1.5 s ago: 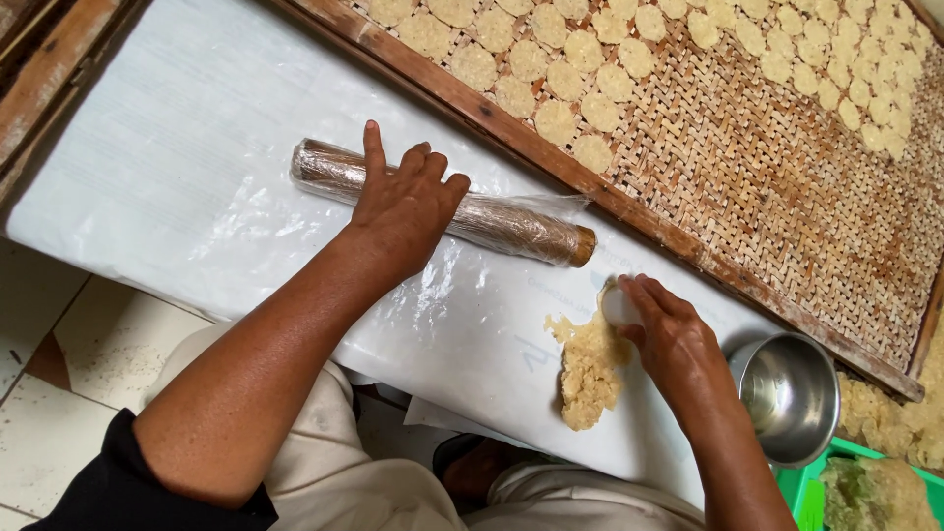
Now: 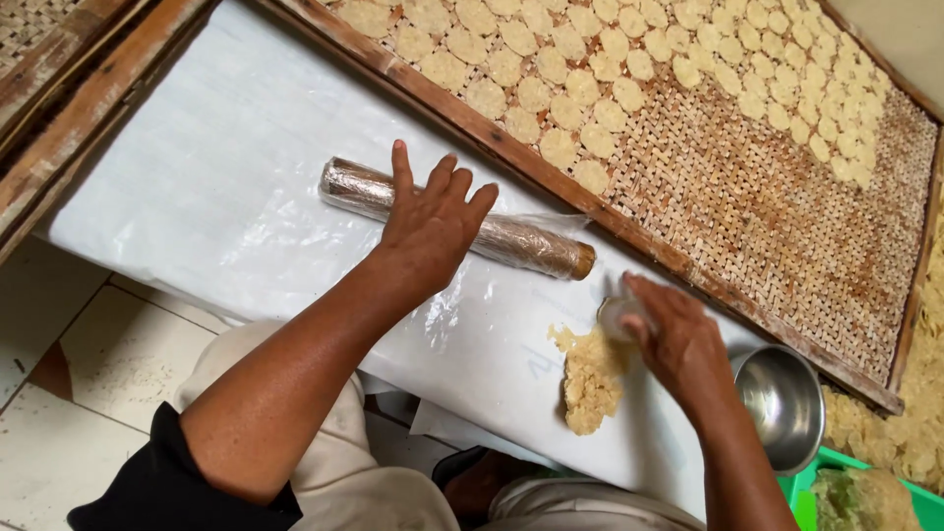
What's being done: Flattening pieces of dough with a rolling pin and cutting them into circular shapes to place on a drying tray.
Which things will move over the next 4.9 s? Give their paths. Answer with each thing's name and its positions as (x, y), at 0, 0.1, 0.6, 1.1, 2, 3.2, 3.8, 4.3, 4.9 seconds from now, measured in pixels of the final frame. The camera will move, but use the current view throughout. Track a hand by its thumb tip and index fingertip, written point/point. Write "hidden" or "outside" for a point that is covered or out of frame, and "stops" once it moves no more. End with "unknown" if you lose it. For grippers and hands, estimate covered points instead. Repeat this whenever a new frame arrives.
left hand: (433, 230)/(484, 189) (437, 229)/(490, 186) (462, 236)/(496, 205) (460, 242)/(492, 210) (501, 241)/(548, 214) (614, 326)/(642, 313) (615, 322)/(635, 315) (616, 322)/(629, 316) (609, 327)/(623, 317)
right hand: (620, 327)/(625, 280) (633, 311)/(624, 277) (600, 314)/(610, 293) (610, 361)/(605, 341) (647, 375)/(642, 365) (671, 342)/(673, 336) (648, 370)/(646, 360) (646, 365)/(656, 355) (616, 368)/(607, 354)

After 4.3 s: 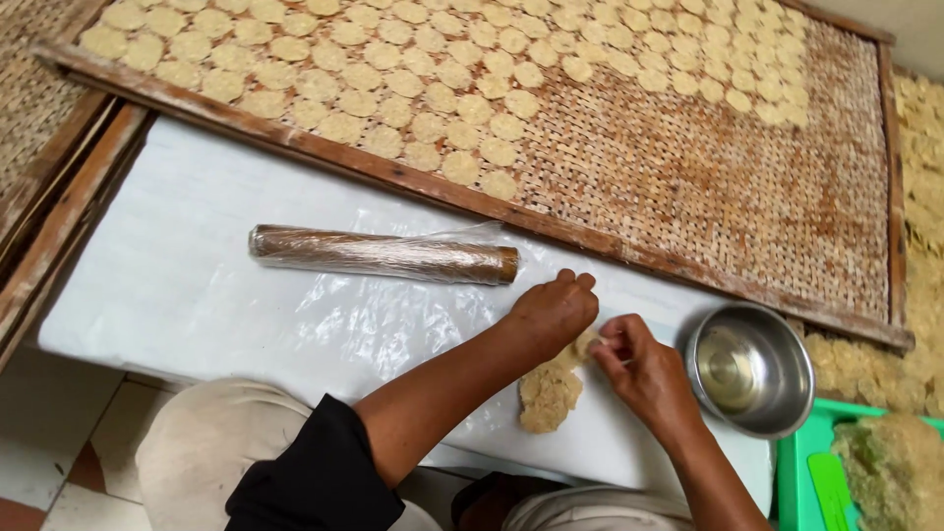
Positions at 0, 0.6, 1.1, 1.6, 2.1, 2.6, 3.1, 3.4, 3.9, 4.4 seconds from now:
small translucent plastic cup cutter: hidden hidden (569, 309) (554, 317) (608, 308) stops
round dough disc: hidden hidden hidden hidden (527, 304) (518, 304) (541, 311) (573, 273) (556, 107) (559, 78)
left hand: (559, 319)/(571, 311) (555, 326)/(567, 312) (558, 323)/(569, 280) (485, 322)/(496, 296) (474, 322)/(480, 300) (472, 324)/(485, 304) (473, 325)/(487, 309) (474, 328)/(484, 309) (464, 324)/(483, 302) (479, 332)/(491, 306)
right hand: (592, 353)/(601, 342) (566, 363)/(557, 352) (567, 390)/(563, 365) (564, 342)/(553, 275) (625, 336)/(616, 268) (540, 309)/(548, 268) (578, 309)/(589, 256) (630, 272)/(639, 226) (604, 106)/(620, 75) (599, 90)/(620, 65)

